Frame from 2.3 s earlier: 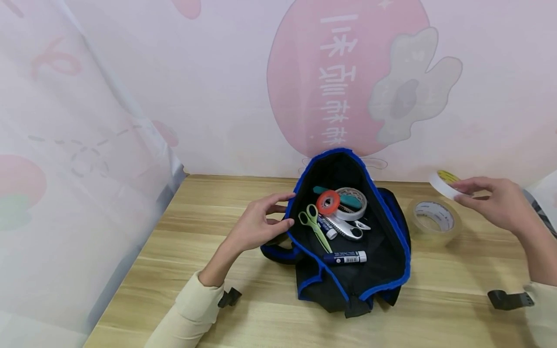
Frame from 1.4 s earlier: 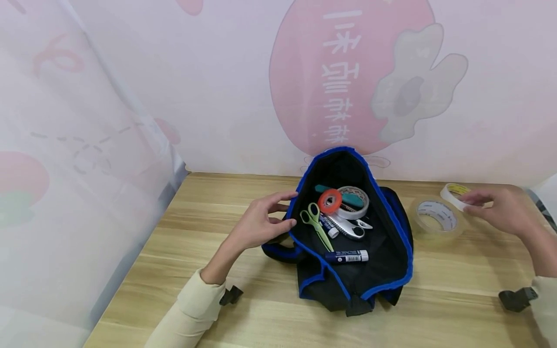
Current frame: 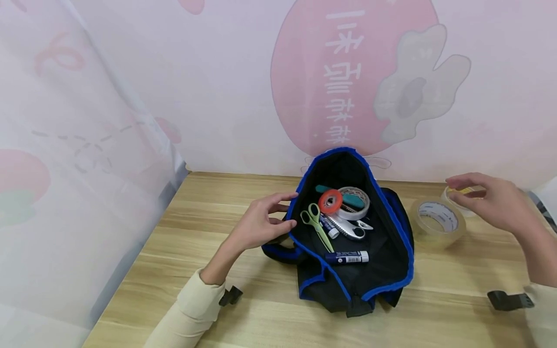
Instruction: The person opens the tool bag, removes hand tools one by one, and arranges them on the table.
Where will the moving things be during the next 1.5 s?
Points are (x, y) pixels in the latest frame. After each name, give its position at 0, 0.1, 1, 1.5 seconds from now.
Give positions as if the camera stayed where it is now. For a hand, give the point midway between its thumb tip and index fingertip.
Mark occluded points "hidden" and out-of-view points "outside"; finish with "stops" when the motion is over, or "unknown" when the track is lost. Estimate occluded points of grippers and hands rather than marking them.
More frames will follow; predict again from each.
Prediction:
right hand: (434, 189) (430, 188) (376, 187) (344, 195)

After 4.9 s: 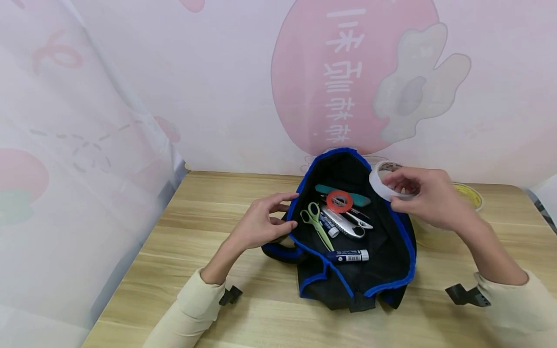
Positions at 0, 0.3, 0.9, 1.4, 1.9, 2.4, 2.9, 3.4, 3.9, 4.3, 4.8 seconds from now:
white tape roll with red-printed core: (390, 181) (411, 182) (448, 189) (469, 202) (480, 215) (480, 221) (479, 225) (476, 230) stops
right hand: (376, 193) (397, 192) (433, 197) (454, 210) (465, 220) (467, 224) (462, 230) (456, 230) (453, 223) (445, 211) (427, 200)

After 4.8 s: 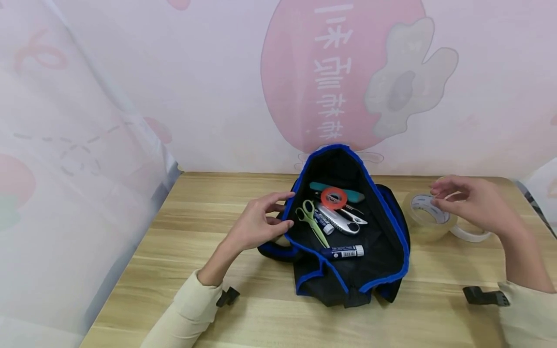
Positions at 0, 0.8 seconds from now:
right hand: (420, 194) (367, 184)

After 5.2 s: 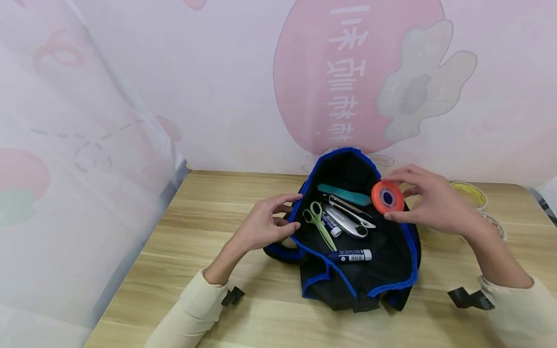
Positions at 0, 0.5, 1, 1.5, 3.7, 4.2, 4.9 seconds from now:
red tape roll: (387, 197) (420, 210) (444, 226) (453, 243) (517, 214) (513, 216) (506, 219)
right hand: (371, 200) (402, 212) (424, 227) (432, 241) (502, 209) unknown

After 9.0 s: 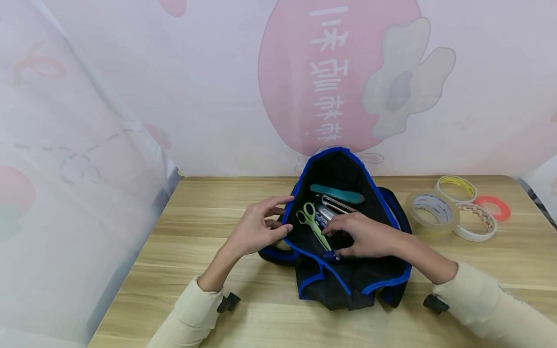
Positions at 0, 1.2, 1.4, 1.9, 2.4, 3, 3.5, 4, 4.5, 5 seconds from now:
navy and white glue stick: (340, 254) (340, 244) (346, 233) (374, 217) (408, 224) (432, 236) (438, 250) (436, 255) (436, 260) (436, 261)
right hand: (317, 243) (321, 243) (325, 234) (355, 215) (387, 214) (413, 223) (417, 235) (414, 240) (414, 249) (417, 246)

